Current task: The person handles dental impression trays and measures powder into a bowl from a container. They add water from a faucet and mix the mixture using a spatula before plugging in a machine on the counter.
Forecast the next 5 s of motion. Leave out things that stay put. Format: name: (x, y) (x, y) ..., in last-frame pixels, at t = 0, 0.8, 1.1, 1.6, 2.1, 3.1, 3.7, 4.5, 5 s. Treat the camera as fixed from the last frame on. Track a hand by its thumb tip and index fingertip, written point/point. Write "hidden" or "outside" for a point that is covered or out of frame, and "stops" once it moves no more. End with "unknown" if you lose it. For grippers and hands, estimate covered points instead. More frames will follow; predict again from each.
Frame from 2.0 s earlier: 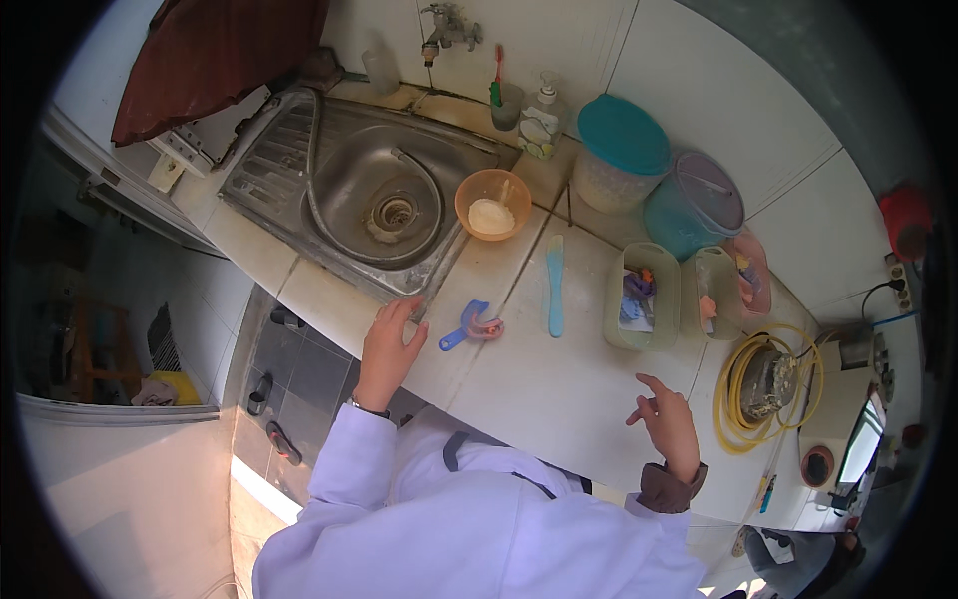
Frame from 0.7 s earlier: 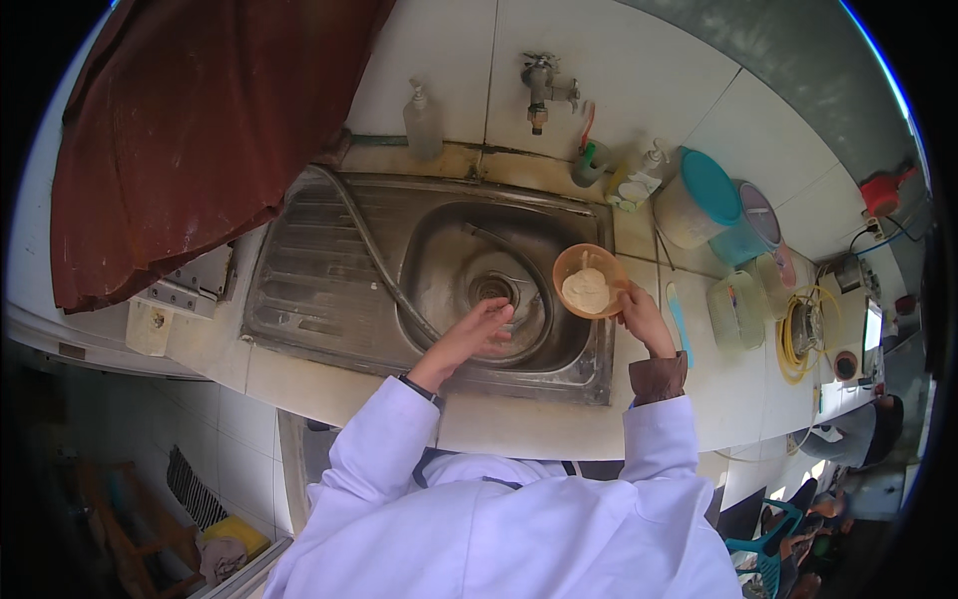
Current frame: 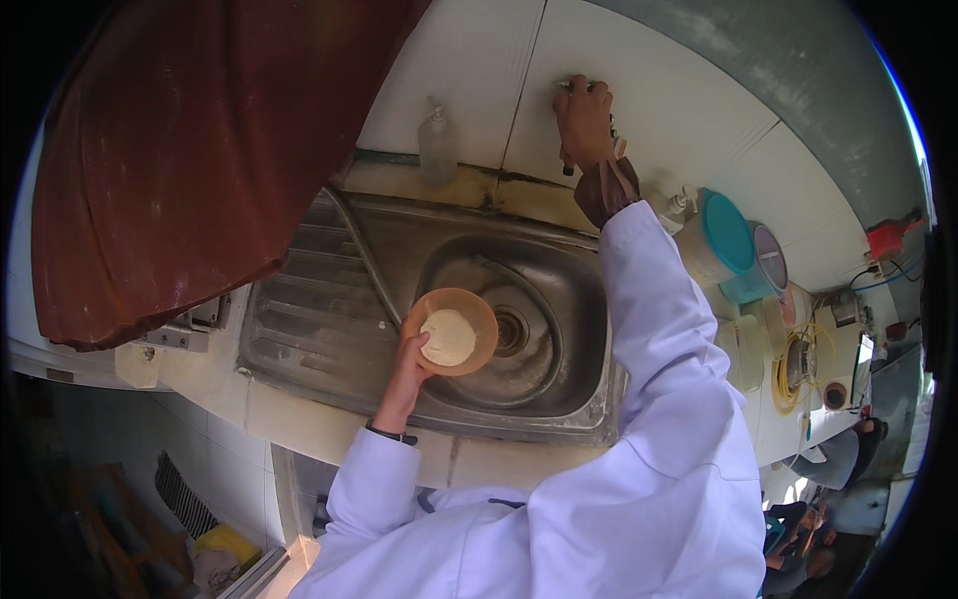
orange mixing bowl: (452, 331) (456, 322) (451, 324) (451, 326) (483, 333) (487, 320) (477, 323) (516, 333) (518, 334)
light blue spatula: (683, 359) (683, 359) (683, 359) (683, 359) (683, 359) (683, 359) (683, 360) (684, 360) (638, 179)
left hand: (423, 331)/(425, 315) (422, 323)/(428, 311) (416, 325)/(421, 314) (421, 331)/(420, 310) (458, 330)/(455, 305) (462, 317)/(459, 294) (452, 321)/(448, 298) (479, 344)/(473, 308) (482, 340)/(482, 321)
right hand: (557, 100)/(571, 87) (614, 144)/(611, 137) (550, 200)/(538, 196) (547, 250)/(546, 257) (519, 290)/(505, 310) (498, 293)/(493, 305) (568, 101)/(578, 85) (677, 364)/(690, 359) (610, 175)/(626, 164)

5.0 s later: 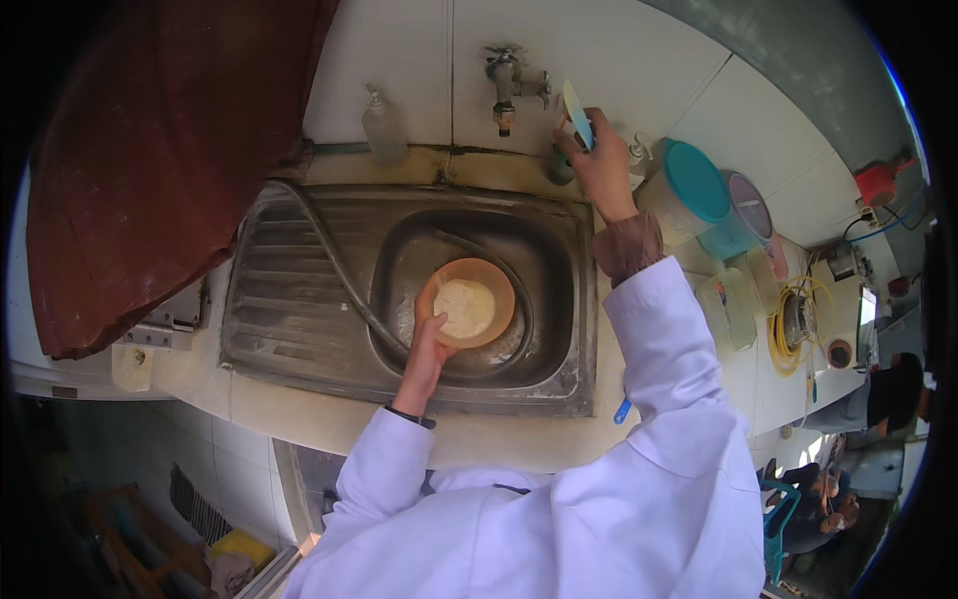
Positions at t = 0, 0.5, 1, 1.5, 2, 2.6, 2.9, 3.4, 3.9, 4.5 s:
orange mixing bowl: (470, 302) (430, 313) (427, 308) (421, 309) (418, 306) (438, 290) (452, 286) (411, 306) (439, 310) (472, 322)
light blue spatula: (584, 132) (505, 62) (555, 165) (507, 50) (552, 79) (501, 256) (500, 248) (528, 56) (514, 271) (515, 332)
left hand: (440, 313)/(444, 295) (401, 327)/(406, 310) (397, 322)/(400, 304) (396, 328)/(389, 300) (389, 319)/(392, 300) (422, 304)/(409, 276) (428, 297)/(428, 277) (388, 319)/(377, 292) (402, 314)/(402, 291) (434, 321)/(435, 299)
right hand: (557, 133)/(575, 120) (491, 66)/(499, 50) (559, 137)/(539, 136) (504, 53)/(519, 48) (543, 77)/(543, 75) (478, 234)/(465, 245) (479, 235)/(469, 243) (493, 61)/(510, 53) (511, 277)/(523, 261) (539, 343)/(528, 324)

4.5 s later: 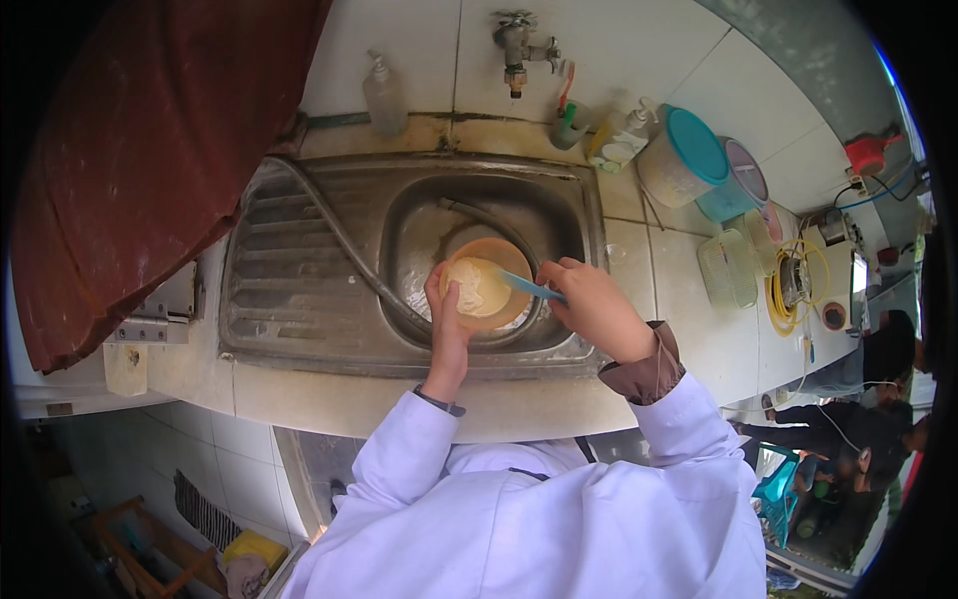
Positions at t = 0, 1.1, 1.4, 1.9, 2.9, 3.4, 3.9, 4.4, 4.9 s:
orange mixing bowl: (488, 285) (482, 280) (482, 283) (474, 288) (400, 272) (410, 272) (419, 272) (450, 261) (464, 252)
light blue spatula: (536, 291) (489, 331) (493, 329) (490, 333) (435, 298) (444, 304) (453, 310) (484, 293) (496, 286)
left hand: (450, 285)/(447, 264) (442, 282)/(439, 261) (434, 285)/(437, 264) (428, 290)/(432, 269) (357, 284)/(377, 268) unknown
right hand: (560, 301)/(547, 281) (495, 347)/(487, 329) (497, 341)/(490, 322) (494, 340)/(485, 326) (504, 148)/(491, 108) (501, 40)/(504, 21) (540, 95)/(533, 94) (484, 189)/(471, 209) (501, 195)/(499, 212)

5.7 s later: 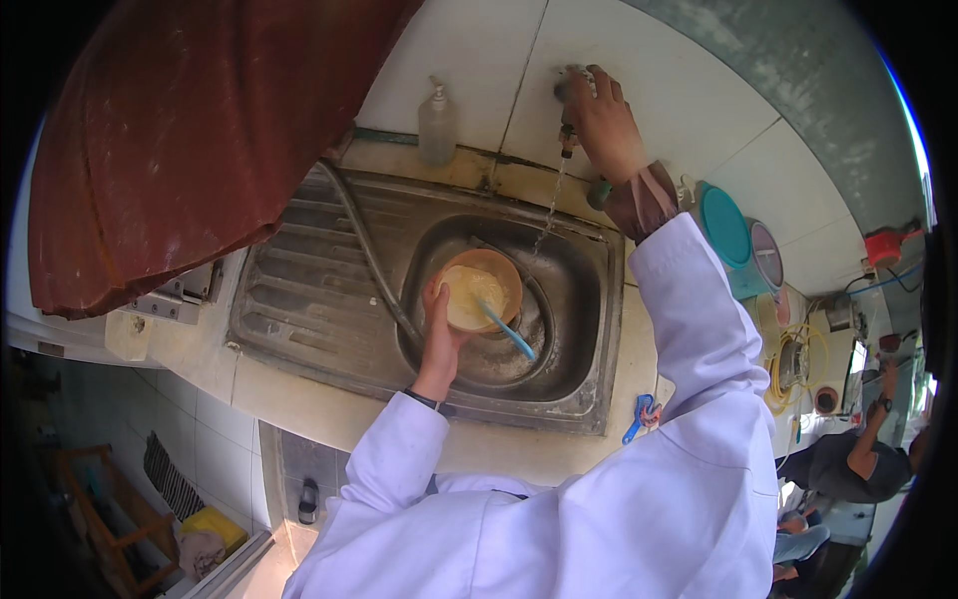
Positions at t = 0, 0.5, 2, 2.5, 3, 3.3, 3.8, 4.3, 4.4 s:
orange mixing bowl: (479, 291) (445, 300) (460, 325) (452, 321) (464, 328) (465, 330) (465, 334) (477, 338) (480, 333)
light blue spatula: (507, 329) (479, 335) (490, 378) (491, 352) (476, 368) (495, 361) (486, 393) (517, 374) (521, 361)
left hand: (439, 288)/(442, 275) (408, 302)/(406, 284) (413, 324)/(424, 301) (394, 323)/(428, 303) (407, 324)/(440, 303) (413, 328)/(444, 307) (416, 330)/(448, 309) (430, 330)/(462, 312) (434, 331)/(467, 313)
right hand: (566, 114)/(565, 83) (519, 148)/(541, 118) (492, 387)/(483, 366) (513, 380)/(494, 352) (484, 388)/(478, 364) (496, 384)/(490, 360) (498, 400)/(488, 380) (524, 393)/(514, 370) (528, 383)/(520, 360)

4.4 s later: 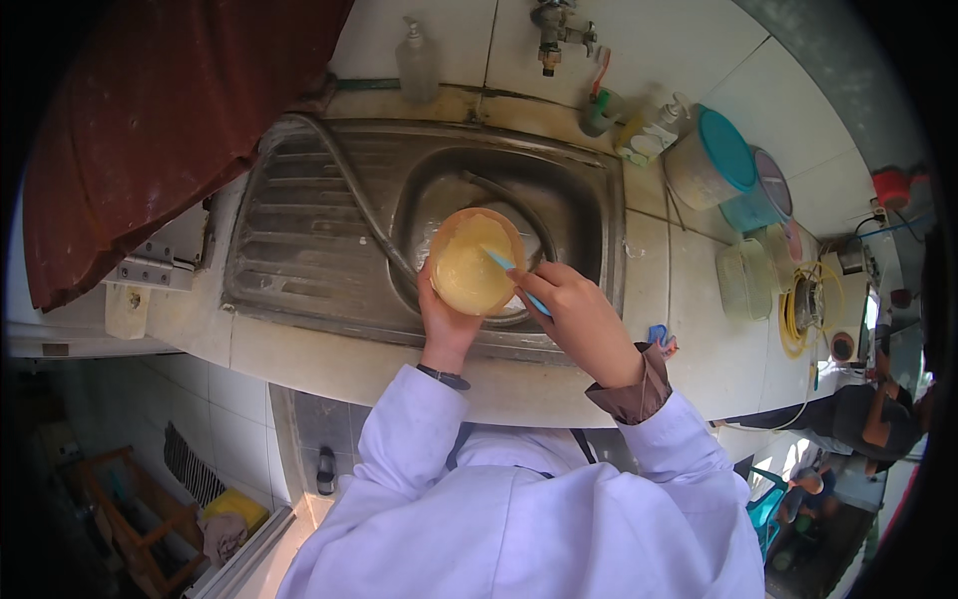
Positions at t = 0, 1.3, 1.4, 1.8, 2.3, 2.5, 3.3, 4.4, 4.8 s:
orange mixing bowl: (476, 262) (453, 259) (442, 258) (449, 260) (440, 258) (447, 260) (523, 292) (532, 238) (555, 228)
light blue spatula: (518, 282) (472, 318) (488, 302) (494, 285) (466, 323) (487, 293) (600, 344) (556, 285) (563, 272)
left hand: (427, 262)/(461, 243) (395, 254)/(430, 233) (391, 253)/(426, 231) (394, 253)/(427, 233) (388, 254)/(421, 232) (391, 255)/(425, 233) (475, 309)/(499, 272) (477, 222)/(516, 215) (516, 213)/(547, 228)
right hand: (527, 305)/(517, 280) (479, 317)/(472, 299) (486, 311)/(480, 293) (483, 303)/(478, 287) (485, 334)/(465, 312) (503, 323)/(480, 300) (603, 358)/(591, 342) (567, 225)/(546, 216) (590, 224)/(577, 217)

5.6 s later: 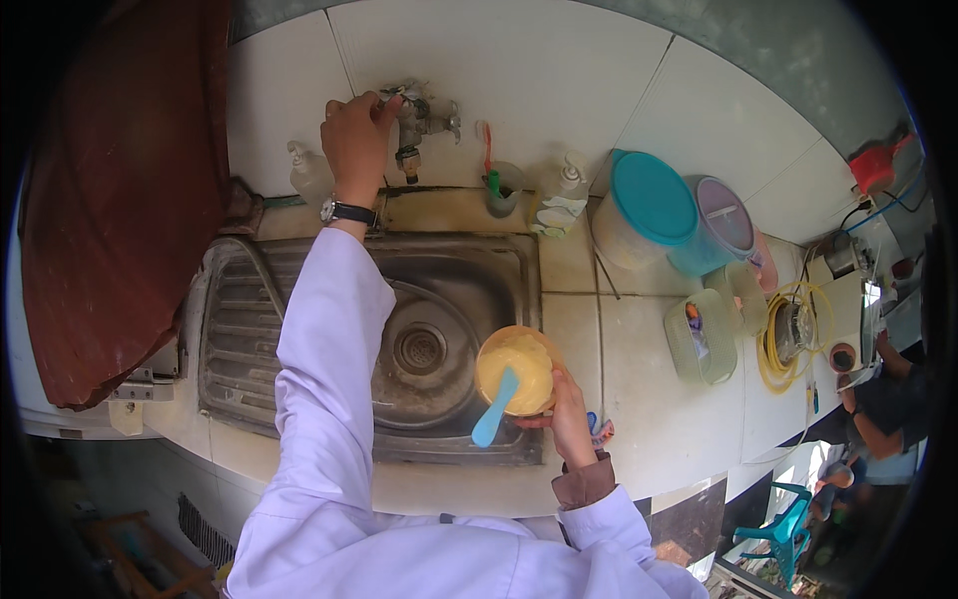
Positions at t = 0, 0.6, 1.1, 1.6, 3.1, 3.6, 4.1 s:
orange mixing bowl: (518, 370) (529, 364) (531, 370) (524, 374) (536, 368) (490, 366) (443, 367)
light blue spatula: (497, 406) (523, 406) (526, 412) (520, 417) (531, 415) (502, 414) (466, 402)
left hand: (404, 102)/(379, 113) (393, 101)/(394, 132) (408, 200)/(423, 193) (419, 185)/(420, 193) (384, 96)/(405, 78) (458, 347)/(492, 347) (389, 340)/(436, 331)
right hand: (560, 370)/(539, 359) (571, 364)/(551, 353) (573, 367)/(554, 357) (569, 370)/(549, 360) (588, 362)/(559, 358) (543, 347)/(520, 341) (486, 441)/(470, 394)

